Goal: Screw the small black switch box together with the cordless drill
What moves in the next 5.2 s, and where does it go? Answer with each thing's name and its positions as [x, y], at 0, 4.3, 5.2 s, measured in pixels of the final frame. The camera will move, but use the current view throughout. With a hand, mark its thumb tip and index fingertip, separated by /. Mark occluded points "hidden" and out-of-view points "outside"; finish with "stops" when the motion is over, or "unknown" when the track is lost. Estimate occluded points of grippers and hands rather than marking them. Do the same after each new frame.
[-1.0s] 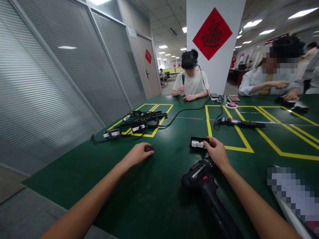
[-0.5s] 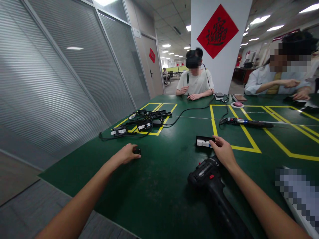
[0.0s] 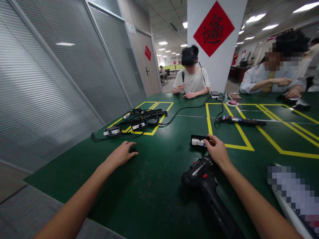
small black switch box with white insert: [200, 141] [107, 161] [111, 158]
left hand: [138, 152]/[138, 144] [114, 155]/[111, 153] [119, 158]/[113, 152]
right hand: [205, 140]/[207, 134] [173, 158]/[175, 155] [161, 164]/[167, 162]

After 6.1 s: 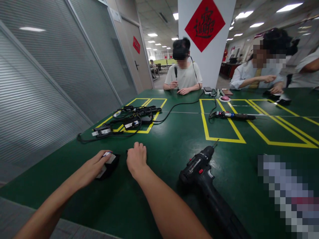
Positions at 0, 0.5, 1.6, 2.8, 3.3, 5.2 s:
small black switch box with white insert: [108, 165] [99, 169] stops
small black clip: [127, 152] hidden hidden [98, 166] [100, 165] hidden
left hand: [110, 152]/[113, 153] [97, 161]/[103, 160] [100, 163]/[100, 163] [98, 167]/[101, 166] [99, 166]/[103, 164] [101, 167]/[103, 164]
right hand: [129, 153]/[130, 153] [107, 159]/[105, 154] [105, 166]/[100, 163] [101, 169]/[101, 165] [103, 165]/[103, 162] [106, 162]/[106, 165]

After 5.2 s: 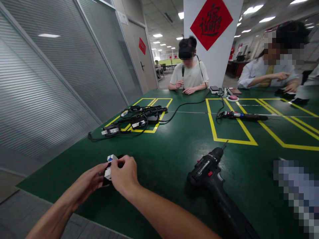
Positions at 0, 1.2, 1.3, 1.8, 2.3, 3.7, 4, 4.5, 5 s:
small black switch box with white insert: [111, 168] [108, 169] [108, 169] [110, 169] [110, 167] [107, 170] [111, 167] [140, 150] [189, 139]
left hand: [111, 165]/[112, 162] [106, 168]/[108, 166] [106, 167]/[109, 165] [111, 167]/[111, 165] [110, 167]/[109, 164] [106, 164]/[110, 167] [111, 161]/[114, 165] [142, 148]/[144, 146] [191, 140]/[187, 136]
right hand: [116, 161]/[116, 163] [112, 161]/[112, 163] [112, 162]/[112, 163] [111, 165]/[111, 163] [114, 163]/[114, 163] [111, 166]/[113, 163] [116, 163]/[116, 163] [145, 149]/[144, 149] [174, 165]/[178, 145]

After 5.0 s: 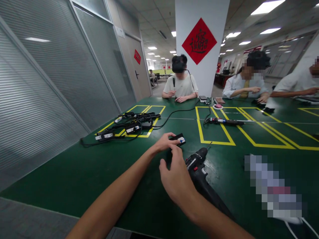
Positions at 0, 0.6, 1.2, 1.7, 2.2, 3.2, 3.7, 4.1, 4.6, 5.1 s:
small black switch box with white insert: [178, 140] [189, 142] stops
black cordless drill: [198, 174] [198, 174] [197, 173] [196, 155] [163, 145] [153, 144] [160, 149] [159, 147] [164, 152] [154, 149]
left hand: [180, 141]/[178, 139] [192, 146]/[192, 140] [175, 139]/[177, 139] [176, 154]/[195, 160] [164, 141]/[172, 133] [154, 144]/[168, 137] [163, 148]/[174, 142] [162, 144]/[172, 140] [168, 152]/[176, 146] [160, 148]/[167, 144]
right hand: [165, 159]/[168, 144] [212, 160]/[207, 152] [199, 186]/[204, 160] [192, 169]/[207, 145] [196, 138]/[193, 131] [189, 149]/[188, 138] [190, 146]/[186, 142] [189, 146]/[187, 141] [189, 145]/[186, 141] [190, 147]/[187, 140]

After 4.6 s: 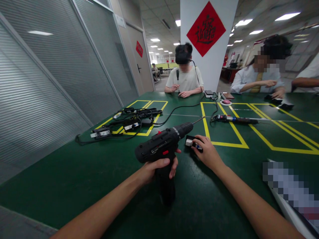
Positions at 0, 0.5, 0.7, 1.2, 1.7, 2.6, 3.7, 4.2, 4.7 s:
small black switch box with white insert: [194, 143] [195, 144] [194, 143] [198, 141] [200, 139] [200, 139] [196, 137] stops
black cordless drill: [164, 158] [153, 153] [155, 156] [160, 165] [161, 161] [163, 168] [160, 165] stops
left hand: [169, 161]/[180, 152] [159, 154]/[169, 149] [161, 159]/[171, 152] [165, 175]/[175, 162] [165, 166]/[177, 161] [169, 174]/[178, 170] [167, 169]/[174, 165] stops
right hand: [194, 147]/[191, 143] [196, 150]/[192, 142] [195, 148]/[192, 142] [199, 144]/[195, 139] [200, 142]/[199, 138] [201, 141]/[200, 136] [198, 140]/[196, 135] stops

